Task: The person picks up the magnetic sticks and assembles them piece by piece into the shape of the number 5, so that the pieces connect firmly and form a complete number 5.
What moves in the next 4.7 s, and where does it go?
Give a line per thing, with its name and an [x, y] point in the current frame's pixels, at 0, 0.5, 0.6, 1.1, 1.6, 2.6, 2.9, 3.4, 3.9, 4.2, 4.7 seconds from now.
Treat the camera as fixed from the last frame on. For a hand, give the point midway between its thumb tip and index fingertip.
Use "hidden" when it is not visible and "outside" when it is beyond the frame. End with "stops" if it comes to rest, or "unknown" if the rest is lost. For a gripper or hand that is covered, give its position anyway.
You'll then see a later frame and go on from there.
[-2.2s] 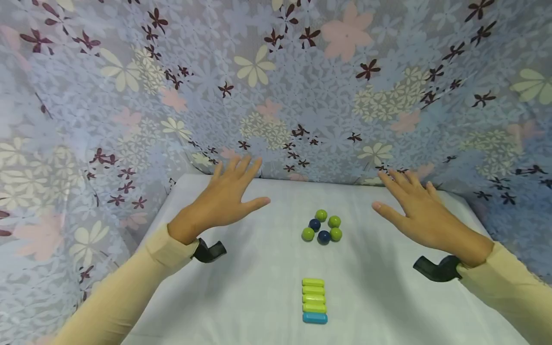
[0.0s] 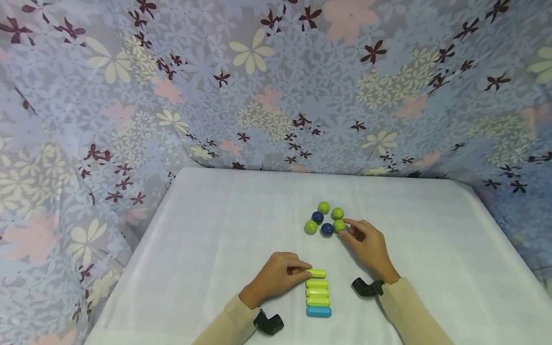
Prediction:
lime green magnetic stick: [316, 273] [316, 273] [316, 273] [314, 270] [312, 264] [314, 263] [314, 264] [315, 263] [318, 256] stops
green magnetic ball: [340, 226] [341, 226] [342, 226] [344, 244] [333, 264] [331, 264] [331, 264] [332, 263] [336, 255] stops
left hand: [319, 270] [319, 269] [319, 268] [318, 265] [316, 262] [317, 261] [317, 259] [312, 234] [317, 224] [318, 225] [314, 233]
right hand: [348, 225] [347, 225] [348, 226] [352, 244] [341, 263] [338, 263] [338, 263] [339, 262] [343, 255] stops

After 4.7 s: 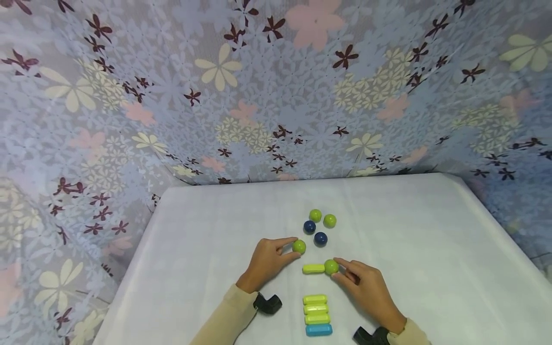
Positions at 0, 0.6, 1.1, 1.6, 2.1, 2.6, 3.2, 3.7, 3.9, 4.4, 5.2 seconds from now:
lime green magnetic stick: [315, 300] [315, 300] [315, 300] [315, 300] [315, 300] [315, 300] [315, 300] [314, 297] [312, 292] [287, 282] [292, 286]
green magnetic ball: [299, 247] [290, 265] stops
left hand: [306, 245] [297, 264] [303, 267] [302, 266] [301, 262] [298, 262] [317, 295] [316, 299] [314, 296] [294, 291] [298, 294]

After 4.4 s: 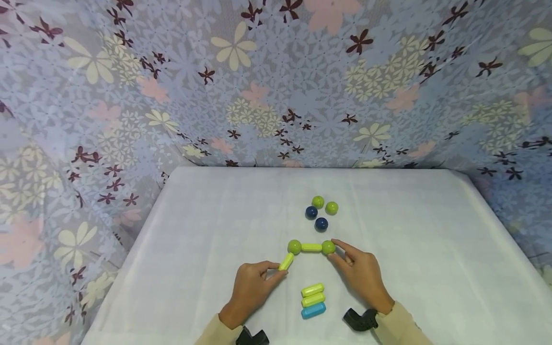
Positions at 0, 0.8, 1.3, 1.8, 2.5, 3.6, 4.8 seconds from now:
green magnetic ball: [332, 208] [332, 208] [332, 208] [332, 208] [332, 208] [330, 211] [335, 245]
left hand: [292, 270] [296, 273] [300, 273] [297, 242] [300, 246] stops
right hand: [336, 247] [336, 247] [335, 249] [335, 248] [334, 249] [339, 211] [342, 245]

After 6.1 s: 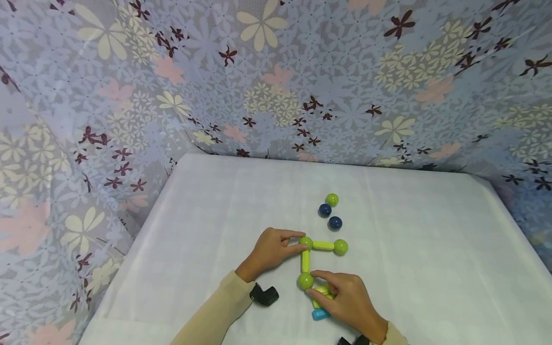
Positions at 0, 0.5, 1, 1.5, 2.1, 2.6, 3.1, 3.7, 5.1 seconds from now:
lime green magnetic stick: [321, 291] [321, 291] [321, 291] [324, 291] [327, 285] [325, 279] [322, 275] stops
left hand: [313, 240] [313, 240] [311, 239] [308, 271] stops
right hand: [314, 282] [328, 274] [337, 282] [335, 287] [339, 283] [336, 279] [334, 274] [342, 260] [347, 224]

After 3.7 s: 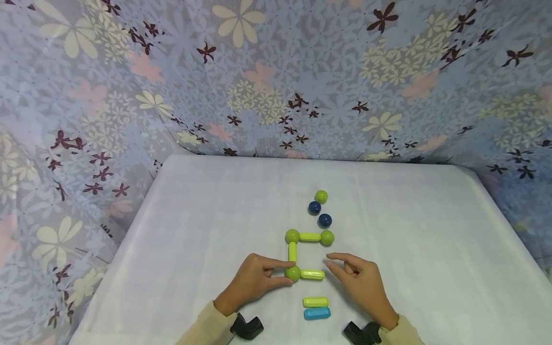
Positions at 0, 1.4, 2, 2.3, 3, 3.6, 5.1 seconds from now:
dark blue magnetic ball: [324, 220] [331, 222] [338, 240] [336, 257] [333, 277] stops
right hand: [332, 258] [337, 221] [346, 239] [343, 255] [337, 275] [339, 272] [328, 299]

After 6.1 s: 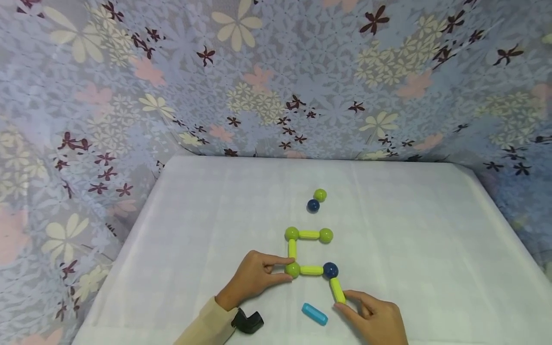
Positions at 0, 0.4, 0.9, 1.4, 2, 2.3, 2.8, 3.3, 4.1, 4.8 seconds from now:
lime green magnetic stick: [337, 290] [331, 293] [333, 289] [333, 289] [333, 289] [333, 289] [333, 289] [333, 289] [333, 289] [330, 280]
dark blue magnetic ball: [330, 270] [330, 270] [330, 271] [330, 268] [330, 266] [330, 266] [330, 267] [331, 266] [331, 266] [329, 258]
dark blue magnetic ball: [313, 206] [313, 206] [313, 206] [313, 206] [313, 206] [313, 206] [313, 206] [314, 206] [308, 209] [321, 278]
left hand: [300, 269] [301, 268] [301, 267] [302, 267] [302, 265] [303, 261] [316, 206] [320, 206] [314, 209] [327, 276]
right hand: [345, 300] [340, 298] [342, 261] [337, 265] [337, 264] [338, 264] [338, 263] [337, 264] [337, 264] [337, 256]

